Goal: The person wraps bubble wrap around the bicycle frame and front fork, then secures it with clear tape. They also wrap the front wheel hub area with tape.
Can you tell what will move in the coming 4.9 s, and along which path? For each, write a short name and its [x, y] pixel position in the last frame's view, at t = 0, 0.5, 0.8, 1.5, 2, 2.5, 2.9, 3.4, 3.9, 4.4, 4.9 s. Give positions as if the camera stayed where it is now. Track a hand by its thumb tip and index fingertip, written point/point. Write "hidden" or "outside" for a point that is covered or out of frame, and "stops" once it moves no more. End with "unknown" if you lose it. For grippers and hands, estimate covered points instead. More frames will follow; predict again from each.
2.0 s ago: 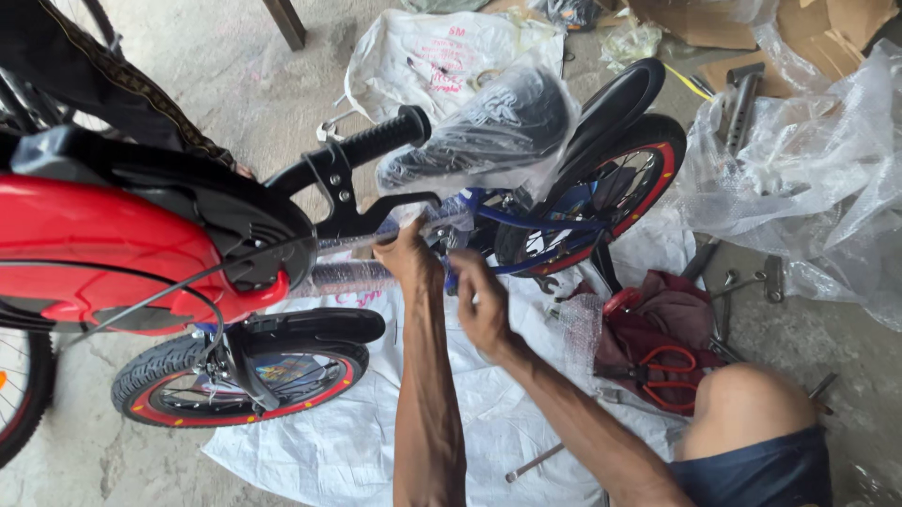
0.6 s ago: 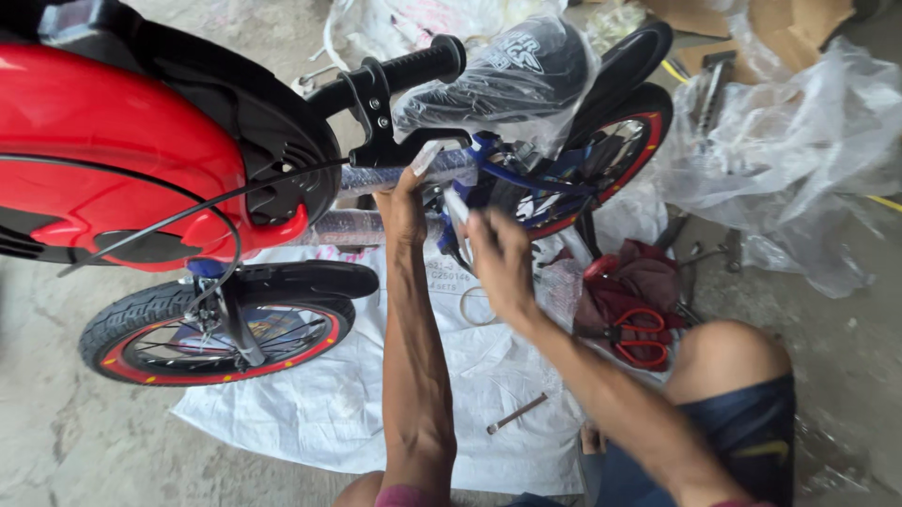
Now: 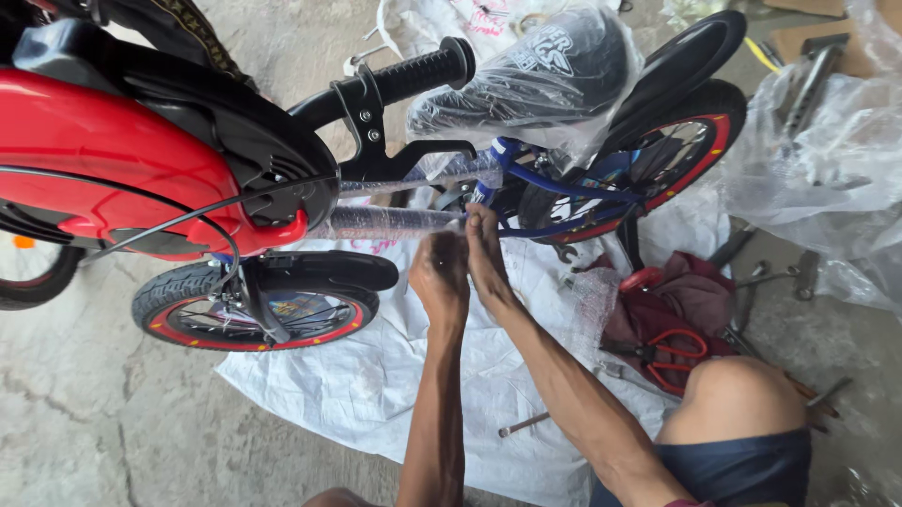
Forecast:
clear tape roll: [464, 223] hidden hidden hidden [348, 261] [355, 253] [369, 234] [369, 221] [371, 212] [374, 202] [377, 191]
left hand: [458, 236]/[449, 234] [439, 200]/[432, 169] [436, 203]/[443, 165] [320, 234]/[308, 221] [335, 238]/[329, 220] [339, 241]/[334, 210] [333, 230]/[330, 202] [339, 224]/[332, 195] [354, 224]/[348, 207] [356, 219]/[350, 202] [344, 215]/[346, 202]
right hand: [471, 205]/[465, 194] [439, 186]/[443, 174] [427, 226]/[423, 227] [350, 234]/[342, 233] [332, 183]/[328, 192] [360, 262]/[366, 243] [372, 244]/[378, 239] [388, 238]/[372, 215] [374, 142]/[371, 127] [315, 85]/[323, 73] [377, 206]/[384, 200]

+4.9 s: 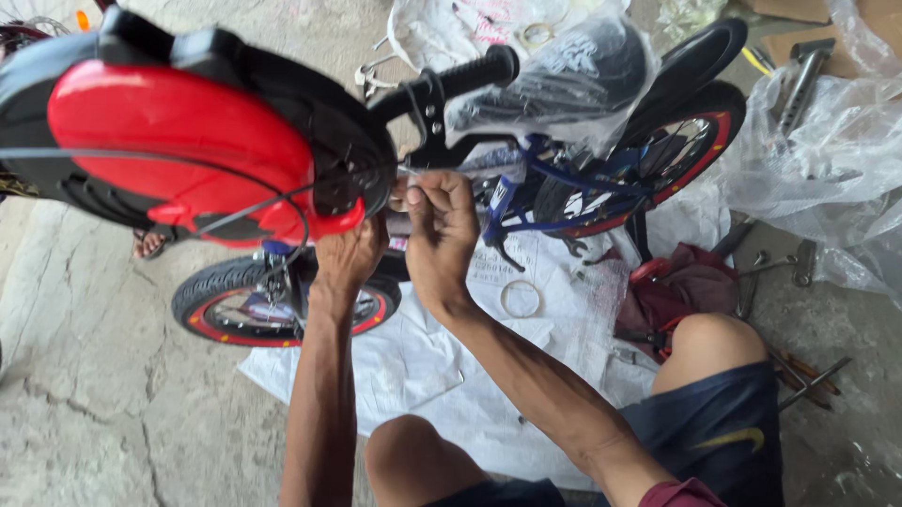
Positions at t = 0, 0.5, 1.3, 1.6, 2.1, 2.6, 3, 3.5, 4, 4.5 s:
clear tape roll: [413, 183] [392, 238] [382, 257] [411, 246] [449, 226] [411, 223] [398, 265] hidden hidden hidden
left hand: [373, 210]/[375, 198] [369, 254]/[369, 226] [358, 253]/[355, 224] [363, 234]/[369, 231] [407, 206]/[414, 205] [402, 201]/[403, 194] [380, 243]/[385, 242] [386, 200]/[379, 214] [369, 198]/[373, 203] [351, 212]/[352, 200]
right hand: [413, 197]/[419, 192] [402, 264]/[411, 245] [383, 213]/[379, 214] [406, 245]/[405, 221] [451, 193]/[452, 181] [429, 225]/[430, 214] [406, 272]/[412, 259] [392, 254]/[397, 226] [413, 234]/[398, 190] [382, 208]/[379, 194]

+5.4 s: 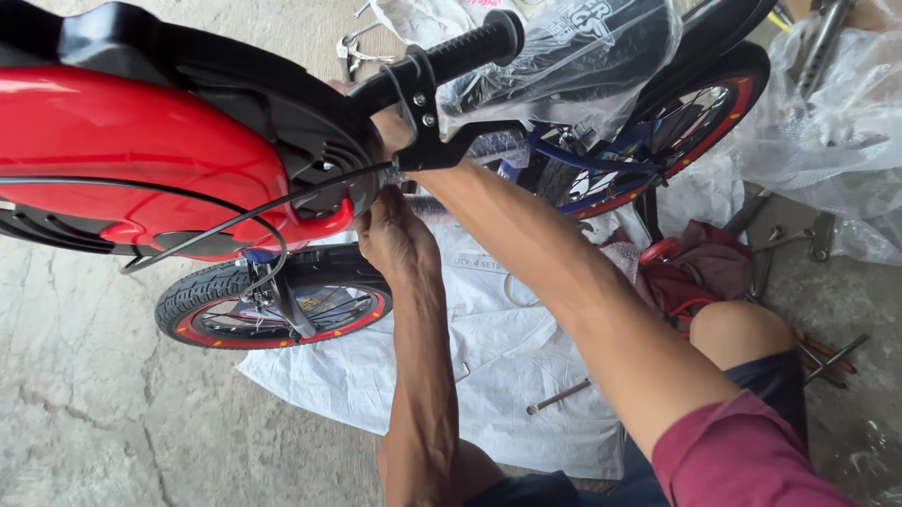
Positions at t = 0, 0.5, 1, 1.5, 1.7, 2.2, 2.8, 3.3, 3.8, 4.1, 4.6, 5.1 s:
clear tape roll: hidden hidden hidden hidden hidden hidden hidden [285, 74] [388, 175] [366, 236] [355, 261] [346, 255]
left hand: [372, 191]/[366, 180] [364, 203]/[369, 188] [358, 205]/[365, 194] [360, 201]/[367, 184] [360, 201]/[368, 187] [360, 204]/[369, 192] [360, 206]/[366, 193] [360, 207]/[353, 195] [371, 193]/[386, 179] [364, 218]/[382, 210] [360, 252]/[350, 248] [339, 244]/[329, 214]
right hand: [299, 129]/[307, 104] [275, 115]/[282, 75] [306, 129]/[310, 72] [324, 143]/[309, 94] [322, 146]/[309, 110] [335, 162]/[326, 149] [291, 67]/[277, 57] [273, 48]/outside [396, 203]/[402, 176] [374, 259]/[371, 245] [367, 247]/[368, 232] [335, 201]/[327, 200]

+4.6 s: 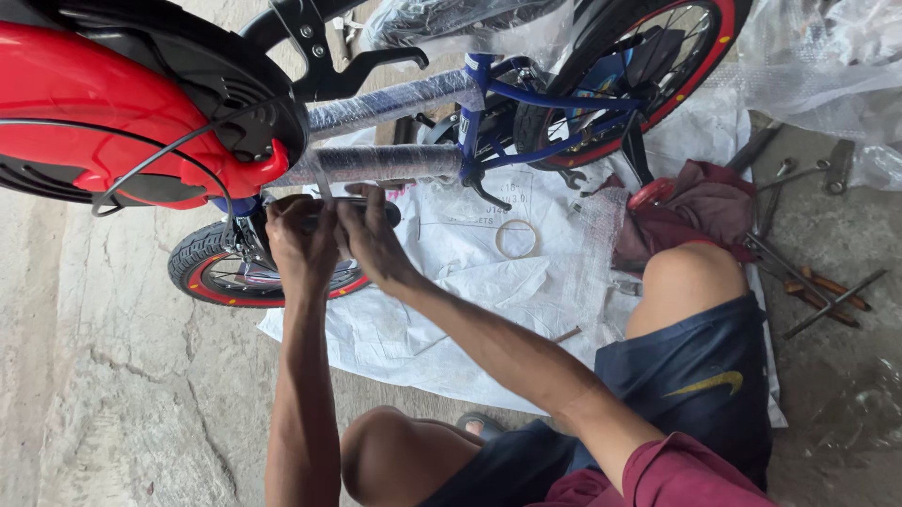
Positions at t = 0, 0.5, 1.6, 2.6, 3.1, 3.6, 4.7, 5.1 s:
clear tape roll: [333, 214] [327, 210] hidden [552, 213] stops
strip of bubble wrap: [599, 228] [599, 228] [599, 228] [606, 232] [662, 188] [669, 100] [543, 128] [531, 130]
left hand: [334, 204]/[327, 201] [311, 196]/[297, 167] [319, 170]/[319, 140] [385, 204]/[387, 175] [588, 198]/[574, 176] [571, 153]/[556, 143] [492, 154]/[493, 158] [475, 152]/[470, 152]
right hand: [340, 199]/[345, 186] [311, 158]/[304, 157] [478, 332]/[475, 331] [584, 262]/[592, 252] [681, 191]/[676, 142] [646, 89]/[652, 76] [573, 103]/[571, 100] [558, 106]/[567, 104]

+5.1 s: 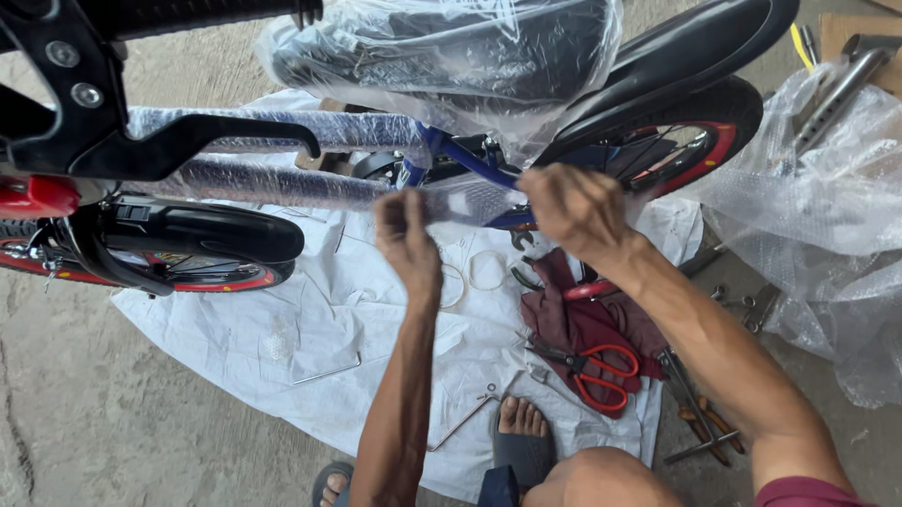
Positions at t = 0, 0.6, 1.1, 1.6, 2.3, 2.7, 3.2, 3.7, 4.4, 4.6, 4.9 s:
strip of bubble wrap: [486, 204] [489, 161] [516, 174] [521, 200] [526, 225] [546, 200] [624, 166] [516, 197] [514, 253] [463, 270] [436, 332]
left hand: [420, 196]/[416, 192] [473, 216]/[482, 185] [453, 198]/[488, 162] [488, 196]/[489, 164] [477, 191]/[472, 172] [479, 189]/[476, 167] [485, 190]/[477, 174] [470, 196]/[478, 164] [471, 282]/[482, 235] [482, 276]/[481, 249] [433, 294]/[447, 291]
right hand: [525, 179]/[535, 182] [500, 172]/[505, 159] [553, 170]/[568, 181] [512, 242]/[509, 228] [543, 201]/[548, 180] [556, 206]/[582, 174] [716, 227]/[742, 210] [528, 203]/[531, 178] [503, 315]/[522, 259] [458, 391]/[453, 341] [442, 380]/[446, 344]

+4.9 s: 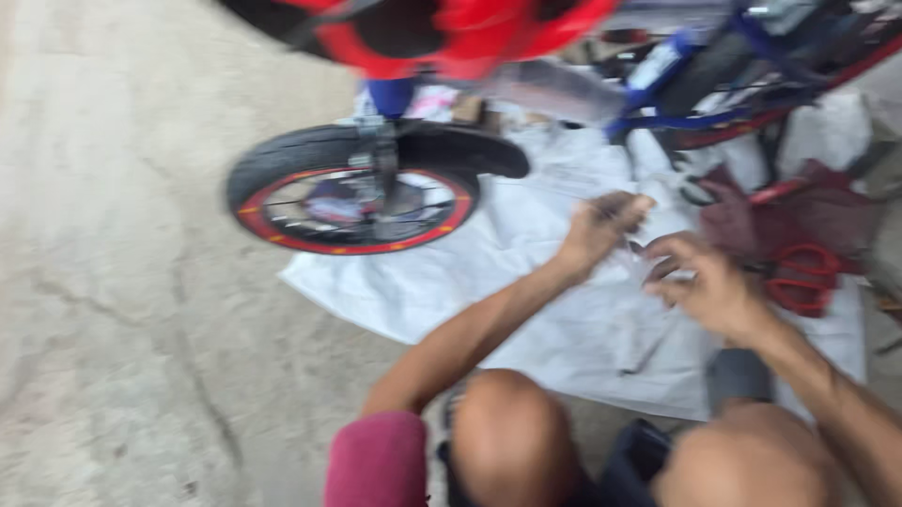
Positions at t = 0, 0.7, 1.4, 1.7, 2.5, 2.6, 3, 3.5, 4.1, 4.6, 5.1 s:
strip of bubble wrap: [637, 246] [551, 265] [420, 216] [401, 214] [482, 291] [456, 266] [417, 214] [425, 233] [439, 224] [453, 227] [432, 213]
left hand: [641, 204]/[643, 204] [515, 270]/[499, 257] [372, 238]/[362, 224] [375, 210]/[368, 187] [460, 253]/[457, 266] [457, 253]/[461, 257] [386, 220]/[381, 199] [406, 247]/[395, 237] [417, 181]/[443, 156] [367, 192]/[377, 185] [409, 143]/[413, 136]
right hand: [655, 289]/[649, 257] [565, 292]/[559, 249] [462, 218]/[458, 211] [411, 209]/[404, 201] [512, 323]/[550, 282] [474, 298]/[479, 259] [445, 226]/[433, 216] [435, 209]/[441, 192] [436, 195]/[441, 172] [431, 181]/[437, 171] [429, 176]/[433, 164]

